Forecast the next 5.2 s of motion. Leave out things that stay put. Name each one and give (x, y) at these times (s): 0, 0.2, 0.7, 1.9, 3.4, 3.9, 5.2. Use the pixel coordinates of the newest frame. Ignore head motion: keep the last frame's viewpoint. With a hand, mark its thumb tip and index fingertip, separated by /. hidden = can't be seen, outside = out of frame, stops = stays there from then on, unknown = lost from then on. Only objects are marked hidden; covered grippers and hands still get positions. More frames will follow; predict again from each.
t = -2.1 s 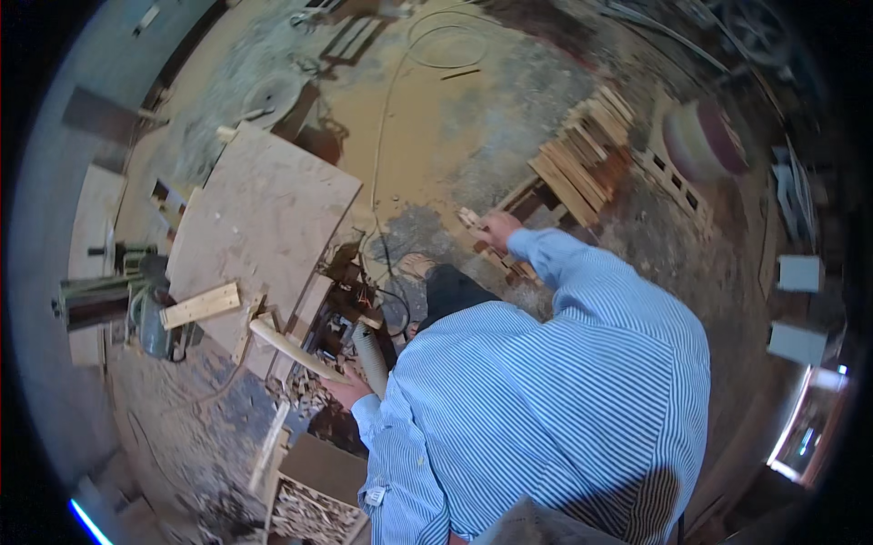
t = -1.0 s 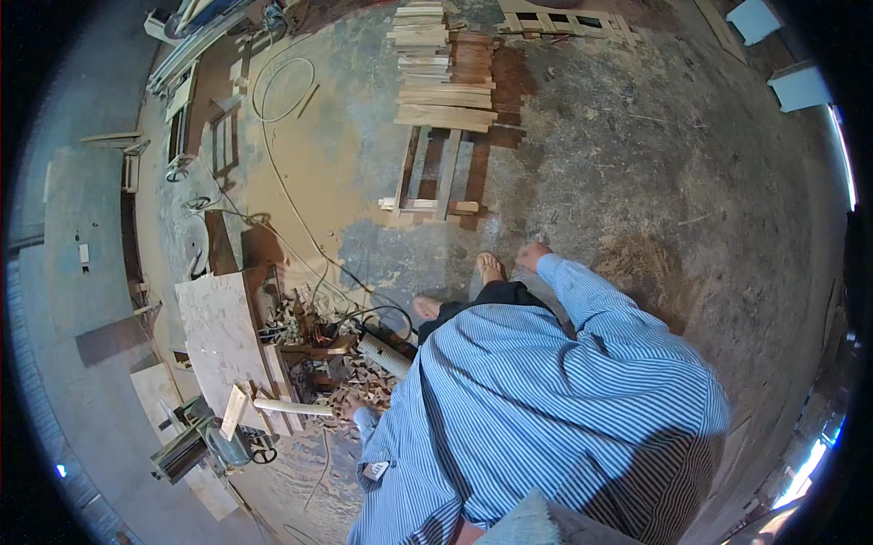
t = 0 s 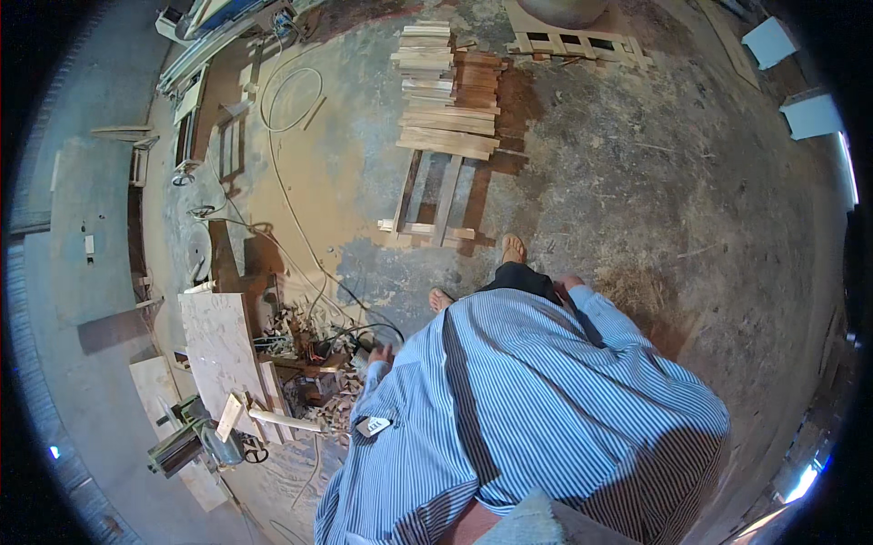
left hand: (391, 340)/(387, 346) (412, 349)/(407, 356) (394, 319)/(392, 330) (394, 97)/(393, 117) (425, 64)/(433, 73) (424, 69)/(432, 78) (444, 74)/(450, 82)
right hand: (553, 288)/(556, 286) (559, 247)/(562, 247) (542, 210)/(549, 209) (458, 60)/(473, 63) (440, 53)/(448, 64) (446, 59)/(456, 62) (459, 58)/(460, 69)

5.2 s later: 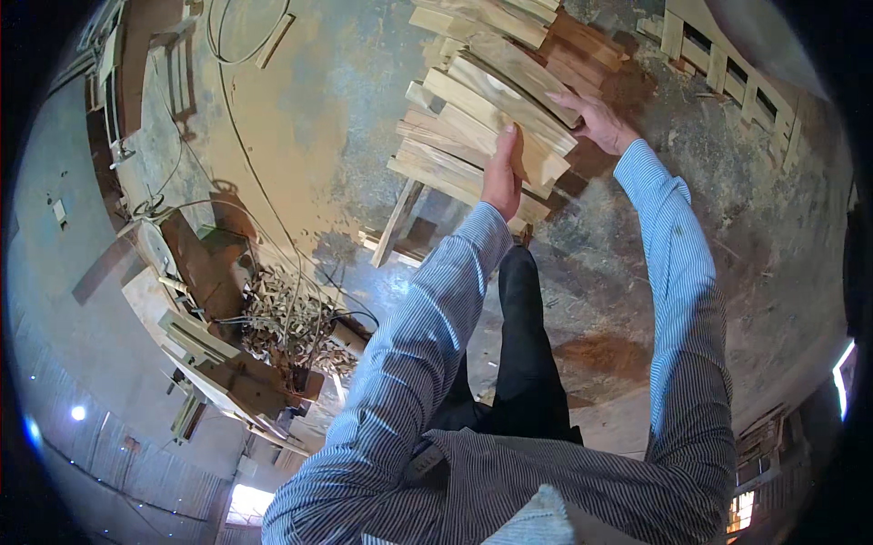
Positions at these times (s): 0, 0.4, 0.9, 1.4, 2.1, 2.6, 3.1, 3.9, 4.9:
bundle of wooden slats: (505, 109) (505, 109) (441, 245) (335, 453) (343, 516) (320, 499) (283, 487) (195, 407) (198, 389)
left hand: (506, 127)/(516, 123) (505, 147)/(512, 139) (468, 255)/(481, 231) (362, 419)/(375, 393) (364, 498)/(369, 478) (336, 492)/(335, 469) (291, 482)/(289, 465) (201, 407)/(210, 394) (208, 393)/(215, 386)
right hand: (558, 98)/(550, 95) (555, 128)/(547, 114) (504, 264)/(515, 222) (368, 468)/(374, 432) (366, 517)/(353, 498) (331, 507)/(322, 491) (283, 492)/(276, 478) (194, 400)/(197, 388) (189, 381)/(180, 367)

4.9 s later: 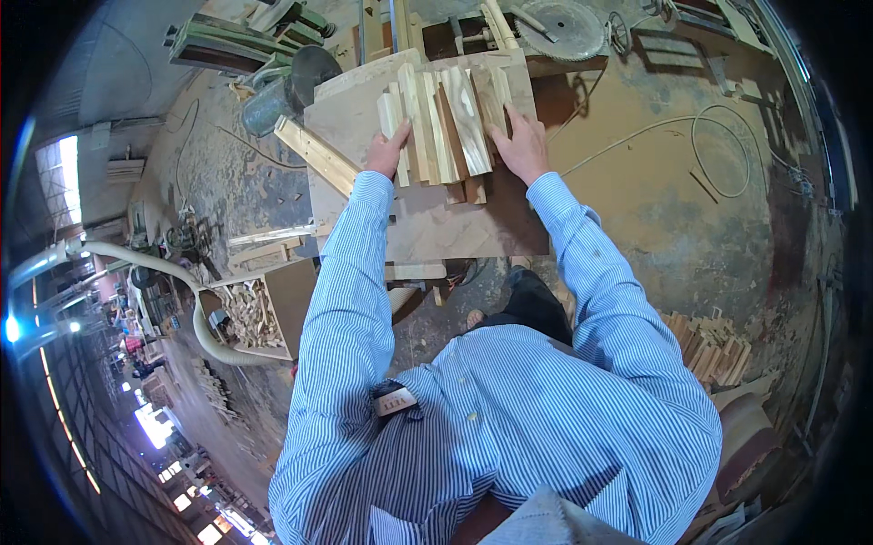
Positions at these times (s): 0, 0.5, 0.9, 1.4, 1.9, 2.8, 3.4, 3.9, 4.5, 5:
single pale wooden slat: (393, 139) (388, 141) (386, 132) (385, 148) (394, 225) (426, 223) (433, 210) stops
left hand: (406, 129)/(401, 134) (392, 136)/(390, 138) (409, 143)/(378, 128) (385, 151)/(383, 150) (415, 241)/(417, 236) (457, 382)/(464, 376) (432, 401)/(446, 404) (396, 370)/(400, 368) (453, 386)/(455, 390) (442, 381)/(445, 382)
right hand: (494, 128)/(511, 105) (496, 131)/(506, 111) (510, 141)/(527, 122) (520, 166)/(538, 145) (427, 262)/(421, 216) (445, 240)/(437, 210) (449, 223)/(448, 194) (454, 225)/(453, 200) (452, 224)/(452, 198) (456, 218)/(454, 192)

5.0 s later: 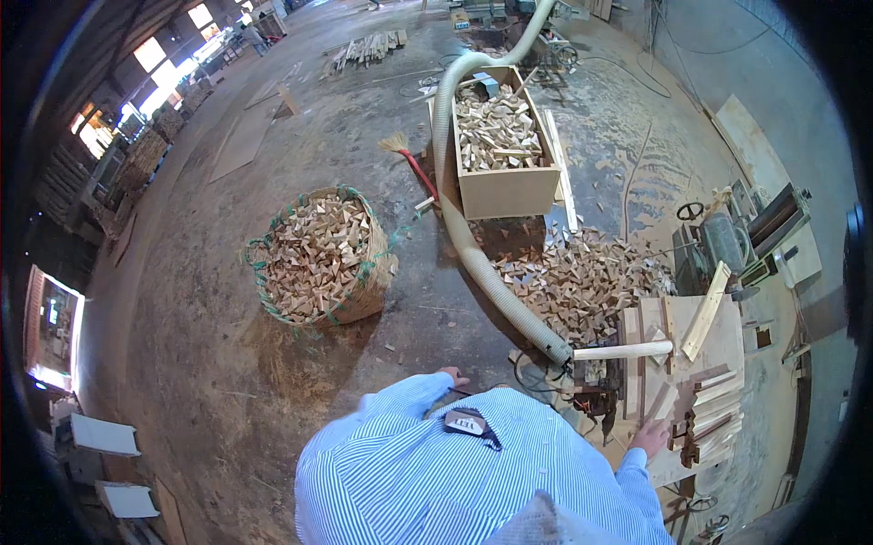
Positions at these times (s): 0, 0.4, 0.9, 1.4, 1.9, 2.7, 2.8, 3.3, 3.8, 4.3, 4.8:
single pale wooden slat: (660, 406) (660, 408) (659, 409) (659, 408) (659, 408) (707, 347) (705, 344) (694, 343) (693, 337) (690, 332) (703, 328)
plywood sliding saw table with handle: (682, 383) (682, 383) (682, 383) (682, 383) (682, 385) (679, 382) (678, 379) (680, 375) (681, 367) (678, 364) (669, 379)
left hand: (471, 382)/(458, 378) (469, 373)/(455, 367) (498, 348)/(488, 341) (599, 343)/(593, 325) (597, 370)/(596, 351) (623, 363)/(606, 357) (623, 361)/(606, 353) (623, 362)/(606, 352) (621, 359)/(603, 351) (621, 356)/(604, 348) (633, 357)/(616, 348)
right hand: (652, 421)/(669, 420) (653, 421)/(667, 422) (649, 425)/(667, 423) (646, 426)/(661, 428) (647, 426)/(661, 428) (697, 356)/(703, 361) (696, 351)/(703, 357) (686, 345)/(696, 352) (682, 344)/(693, 350) (679, 343)/(691, 346) (694, 338)/(692, 347)

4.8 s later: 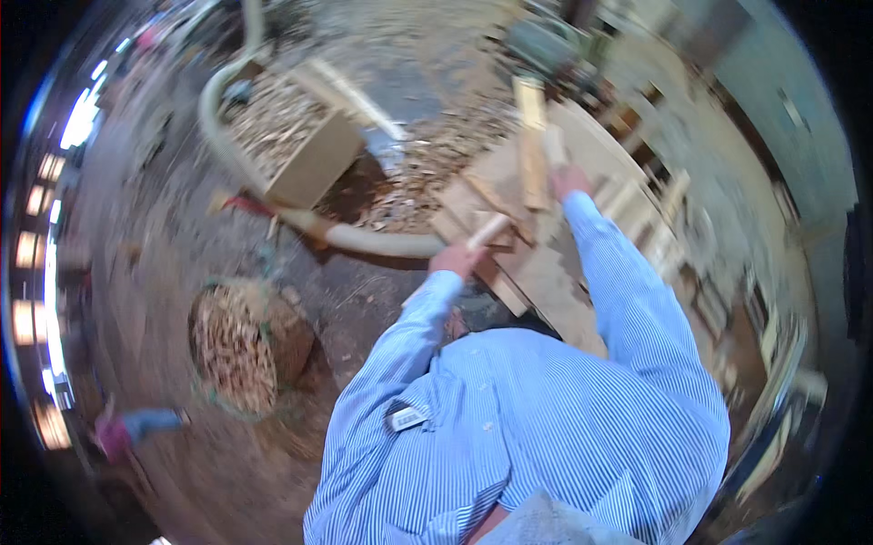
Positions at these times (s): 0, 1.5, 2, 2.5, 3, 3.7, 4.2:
single pale wooden slat: (557, 153) (574, 103) (588, 95) (588, 95) (575, 113) (551, 100) (562, 90)
plywood sliding saw table with handle: (559, 225) (587, 196) (603, 174) (597, 172) (579, 193) (567, 194) (583, 180)
left hand: (487, 250)/(467, 251) (521, 217)/(495, 222) (546, 192)/(520, 199) (550, 192)/(525, 197) (524, 214)/(501, 220) (501, 228)/(475, 234) (512, 213)/(487, 217)
right hand: (552, 172)/(560, 179) (573, 112)/(576, 119) (590, 103)/(591, 109) (584, 104)/(589, 102) (579, 127)/(584, 120) (552, 108)/(557, 113) (562, 99)/(566, 102)

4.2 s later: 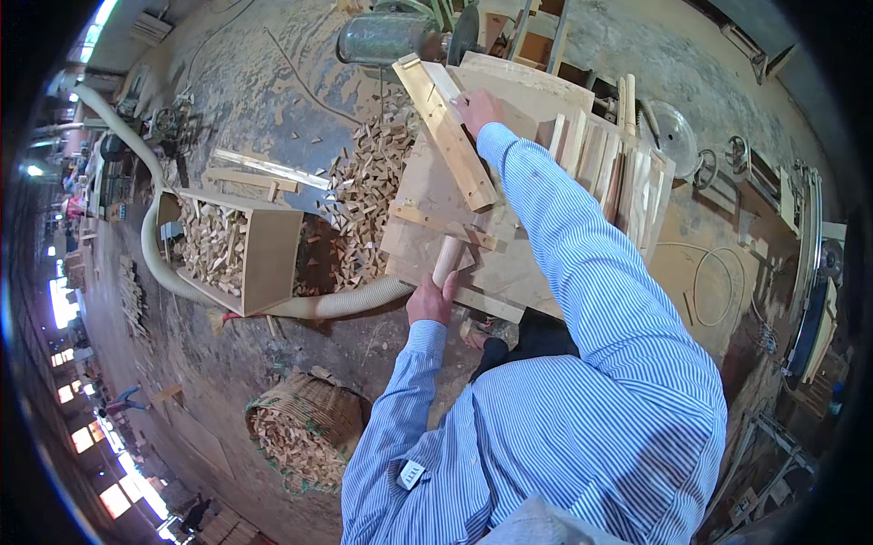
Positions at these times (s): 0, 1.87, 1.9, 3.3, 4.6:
single pale wooden slat: (447, 89) (446, 82) (447, 81) (457, 84) (450, 57)
plywood sliding saw table with handle: (518, 188) (520, 180) (521, 178) (516, 191) (530, 153)
left hand: (453, 275)/(432, 285) (456, 272)/(435, 284) (457, 269)/(436, 281) (453, 277)/(432, 290) (464, 241)/(443, 255)
right hand: (452, 101)/(460, 99) (451, 87)/(456, 86) (452, 85)/(456, 84) (462, 101)/(466, 91) (457, 57)/(464, 62)

